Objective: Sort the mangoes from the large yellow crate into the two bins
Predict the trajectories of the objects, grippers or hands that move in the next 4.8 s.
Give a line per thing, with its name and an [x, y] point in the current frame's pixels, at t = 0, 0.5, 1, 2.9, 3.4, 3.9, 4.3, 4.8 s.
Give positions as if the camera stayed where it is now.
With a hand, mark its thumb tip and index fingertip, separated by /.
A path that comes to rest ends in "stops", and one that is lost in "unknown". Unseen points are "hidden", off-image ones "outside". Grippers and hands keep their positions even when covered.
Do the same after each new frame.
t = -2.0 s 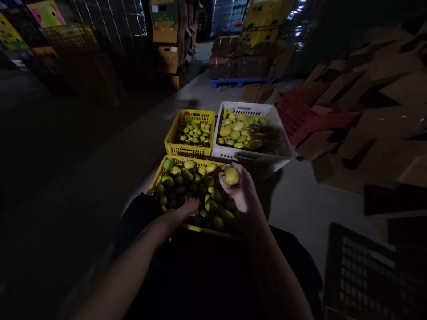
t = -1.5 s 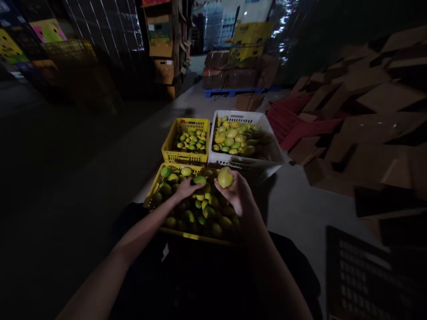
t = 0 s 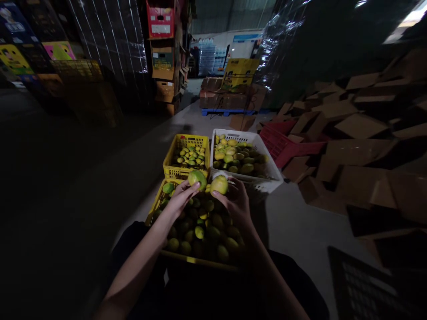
pale yellow-green mango: [220, 185] [217, 186] [216, 187] [217, 196] [217, 195] [212, 199] stops
green and yellow mango: [197, 180] [199, 182] [200, 182] [190, 192] stops
left hand: [200, 184]/[200, 182] [197, 183]/[198, 181] [196, 183]/[196, 179] [186, 183]/[190, 179] [186, 184]/[191, 178] [186, 183]/[191, 177] [186, 183]/[190, 180] [184, 184]/[187, 180]
right hand: [214, 193]/[226, 179] [221, 190]/[219, 181] [221, 192]/[219, 184] [225, 185]/[215, 184] [219, 186]/[214, 189] [211, 189]/[209, 189] [212, 189]/[210, 190] [214, 192]/[211, 191]

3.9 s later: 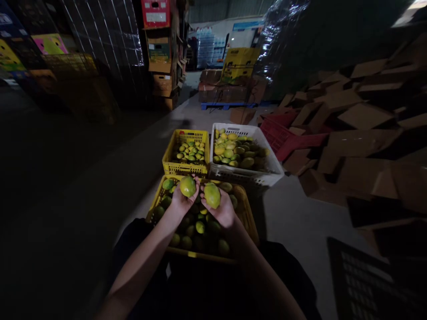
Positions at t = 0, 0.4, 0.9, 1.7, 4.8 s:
right hand: [211, 184]/[208, 184] [212, 184]/[210, 185] [215, 187]/[211, 186] [215, 181]/[208, 183] [197, 225]/[198, 225]

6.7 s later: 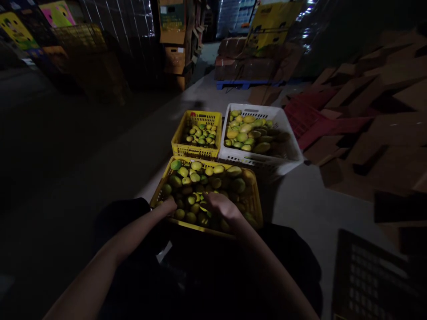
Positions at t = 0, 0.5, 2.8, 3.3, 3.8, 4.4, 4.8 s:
small yellow mango: hidden [192, 186] [221, 178] [222, 173] [226, 171] [227, 174] [230, 174]
large green-yellow mango: hidden hidden hidden [201, 152] [210, 159] [206, 164] [202, 163]
left hand: [180, 194]/[176, 199] [183, 177]/[187, 179] [187, 173]/[184, 177] [199, 154]/[198, 150] [219, 169]/[213, 157] [212, 162]/[210, 158] [205, 154]/[208, 157]
right hand: [204, 204]/[204, 201] [188, 196]/[192, 178] [216, 175]/[214, 178] [223, 165]/[217, 173] [226, 163]/[220, 169] [238, 156]/[224, 168] [234, 162]/[227, 166]

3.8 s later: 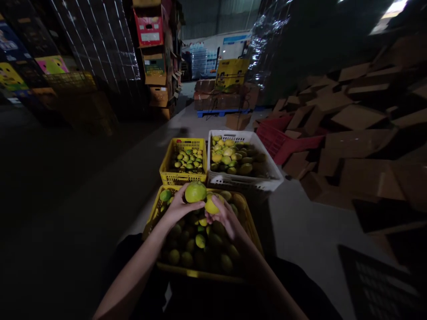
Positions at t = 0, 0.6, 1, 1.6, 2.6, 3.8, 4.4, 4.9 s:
small yellow mango: [213, 204] [214, 207] [218, 206] [217, 208] [215, 211] hidden [189, 191] [192, 197]
large green-yellow mango: [195, 193] [192, 198] [189, 197] [192, 199] [189, 209] [192, 207] [209, 192] [210, 200]
left hand: [205, 203]/[199, 189] [198, 197]/[196, 190] [190, 188]/[194, 189] [185, 190]/[199, 197] [188, 190]/[198, 202] [192, 192]/[194, 192] [198, 204]/[187, 182] [187, 185]/[198, 198]
right hand: [211, 196]/[207, 201] [222, 188]/[211, 200] [219, 193]/[213, 198] [214, 199]/[213, 197] [216, 195]/[211, 202] [184, 217]/[192, 195] [205, 198]/[210, 183] [213, 189]/[206, 194]

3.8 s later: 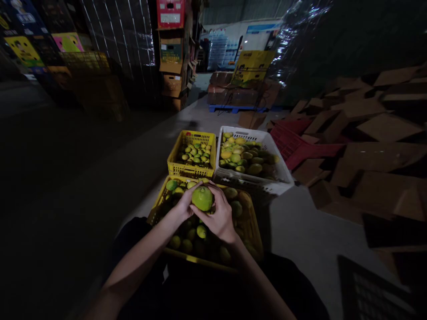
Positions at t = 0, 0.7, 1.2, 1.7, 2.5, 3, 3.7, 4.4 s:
small yellow mango: hidden [202, 182] [203, 188] [202, 192] [201, 179] [198, 190] [191, 185] [191, 193]
large green-yellow mango: [202, 198] [222, 186] [221, 193] [218, 195] [222, 183] [216, 196] [215, 197] [217, 209]
left hand: [204, 183]/[205, 184] [211, 195]/[200, 173] [200, 176]/[208, 191] [202, 179]/[206, 200] [201, 183]/[197, 174] [204, 185]/[203, 174] [188, 176]/[196, 181] [194, 179]/[199, 189]
right hand: [194, 206]/[204, 186] [217, 190]/[225, 176] [226, 183]/[217, 187] [222, 182]/[213, 192] [223, 189]/[228, 179] [212, 194]/[211, 185] [220, 185]/[214, 189] [221, 194]/[211, 197]

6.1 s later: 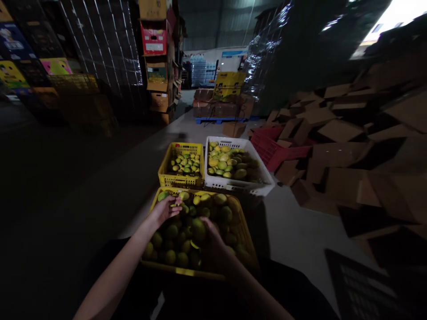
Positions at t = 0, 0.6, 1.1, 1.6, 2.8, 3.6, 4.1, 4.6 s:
large green-yellow mango: [221, 196] [216, 184] [229, 178] [243, 172] stops
small green mango: hidden hidden hidden hidden [183, 201] [171, 194] [174, 198] [184, 195]
large golden-yellow mango: hidden hidden hidden hidden hidden hidden [227, 190] [200, 202]
left hand: [175, 199]/[180, 199] [167, 191]/[169, 190] [177, 196]/[178, 197] [176, 196]/[178, 198] [178, 196]/[186, 198] [165, 190]/[176, 191] [169, 191]/[183, 196] [179, 187]/[184, 191]

